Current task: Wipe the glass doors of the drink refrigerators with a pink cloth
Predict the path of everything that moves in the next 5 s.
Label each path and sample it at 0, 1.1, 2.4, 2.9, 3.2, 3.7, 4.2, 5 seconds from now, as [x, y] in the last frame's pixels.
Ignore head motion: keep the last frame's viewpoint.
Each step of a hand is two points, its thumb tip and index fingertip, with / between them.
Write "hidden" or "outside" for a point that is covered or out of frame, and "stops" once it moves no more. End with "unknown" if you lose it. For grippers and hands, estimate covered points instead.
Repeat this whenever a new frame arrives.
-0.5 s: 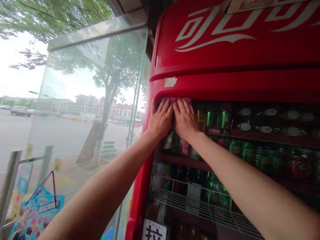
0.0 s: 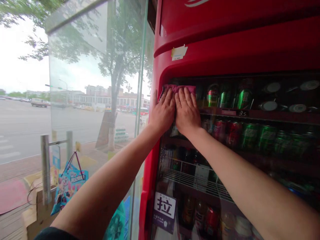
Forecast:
pink and gray cloth: [178, 92] [171, 140] [239, 162] [183, 133] [183, 141] [179, 131] [218, 140] [234, 139]
left hand: [173, 105]/[177, 94] [166, 156]/[171, 142] [228, 169]/[234, 157] [181, 141]/[184, 138] [181, 146]/[182, 144] [177, 148]/[175, 131] [218, 159]/[214, 140] [225, 160]/[232, 141]
right hand: [178, 107]/[174, 92] [171, 157]/[170, 142] [251, 170]/[239, 155] [185, 138]/[183, 141] [186, 157]/[180, 144] [179, 149]/[175, 134] [227, 165]/[221, 146] [231, 162]/[235, 143]

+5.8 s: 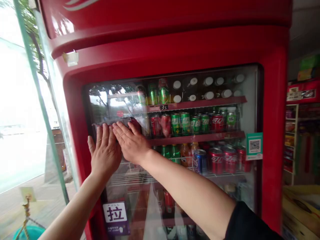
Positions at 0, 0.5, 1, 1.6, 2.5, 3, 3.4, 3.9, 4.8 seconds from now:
pink and gray cloth: [117, 126] [164, 116] [215, 106] [218, 151] [248, 77] [248, 120] [220, 128] [158, 135] [242, 113]
left hand: [119, 142]/[113, 126] [166, 132]/[162, 115] [213, 124]/[214, 107] [214, 169]/[214, 152] [243, 97]/[248, 78] [246, 139]/[249, 122] [188, 161]/[183, 143] [153, 156]/[140, 141] [135, 168]/[123, 151]
right hand: [119, 142]/[112, 129] [170, 132]/[163, 119] [218, 124]/[215, 108] [223, 167]/[215, 152] [252, 90]/[244, 78] [249, 135]/[247, 118] [204, 137]/[213, 121] [154, 152]/[146, 140] [229, 123]/[233, 110]

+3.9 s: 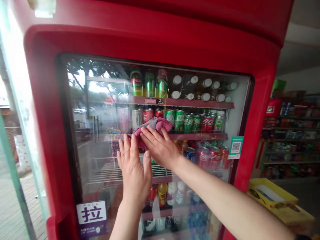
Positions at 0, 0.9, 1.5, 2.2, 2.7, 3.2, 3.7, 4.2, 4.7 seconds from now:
pink and gray cloth: [153, 130] [234, 118] [180, 121] [104, 122] [196, 105] [147, 87] [81, 67] [78, 86] [94, 115]
left hand: [146, 152]/[133, 135] [124, 165]/[111, 145] [100, 163]/[88, 143] [98, 163]/[78, 142] [119, 159]/[106, 138] [102, 157]/[88, 136] [87, 162]/[74, 139] [83, 168]/[68, 145] [97, 170]/[80, 149]
right hand: [146, 148]/[138, 135] [221, 126]/[225, 114] [167, 130]/[179, 114] [102, 138]/[92, 124] [181, 114]/[188, 100] [131, 100]/[143, 81] [63, 83]/[60, 61] [61, 106]/[53, 84] [87, 136]/[75, 122]

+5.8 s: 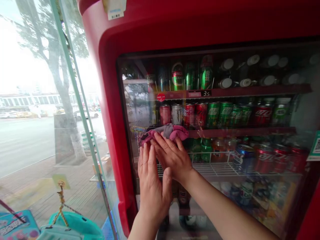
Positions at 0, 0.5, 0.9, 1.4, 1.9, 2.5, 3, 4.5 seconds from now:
pink and gray cloth: [164, 135] [222, 129] [240, 130] [164, 124] [146, 118] [248, 99] [191, 91] outside
left hand: [165, 167]/[153, 147] [193, 169]/[183, 146] [194, 168]/[183, 145] [164, 163]/[153, 142] [159, 153]/[141, 132] [185, 154]/[174, 132] [177, 145]/[164, 121] [257, 139]/[258, 111]
right hand: [157, 154]/[151, 141] [207, 144]/[207, 128] [216, 141]/[227, 123] [154, 143]/[149, 128] [142, 136]/[134, 124] [228, 112]/[234, 92] [180, 108]/[176, 92] [296, 69]/[308, 41]

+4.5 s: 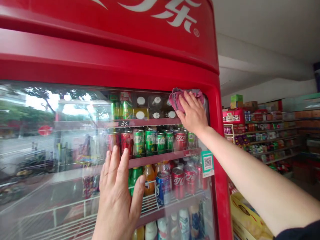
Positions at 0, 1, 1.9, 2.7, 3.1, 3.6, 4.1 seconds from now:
pink and gray cloth: [186, 99] [199, 145] [199, 135] [217, 100] [213, 112] [150, 111] [202, 103]
left hand: [140, 176]/[128, 150] [160, 182]/[152, 157] [147, 184]/[138, 157] [159, 174]/[153, 151] [163, 176]/[155, 151] [156, 171]/[146, 146] [137, 171]/[125, 144]
right hand: [178, 111]/[180, 95] [191, 156]/[191, 142] [196, 141]/[190, 132] [212, 106]/[210, 100] [204, 121]/[202, 112] [144, 127]/[137, 116] [195, 108]/[198, 98]

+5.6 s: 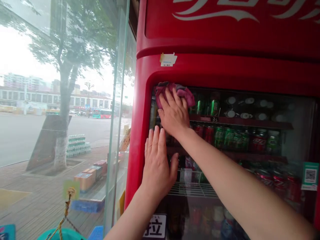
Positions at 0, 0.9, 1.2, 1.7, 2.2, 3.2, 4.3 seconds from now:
pink and gray cloth: [174, 96] [179, 147] [210, 152] [219, 153] [184, 139] [246, 132] [316, 134]
left hand: [172, 153]/[165, 129] [169, 174]/[175, 149] [204, 177]/[210, 155] [204, 172]/[210, 153] [182, 161]/[180, 142] [228, 146]/[238, 130] [243, 158]/[249, 137]
right hand: [161, 109]/[159, 95] [175, 164]/[165, 151] [205, 168]/[203, 153] [204, 165]/[207, 149] [180, 156]/[173, 144] [227, 143]/[229, 128] [290, 137]/[305, 126]

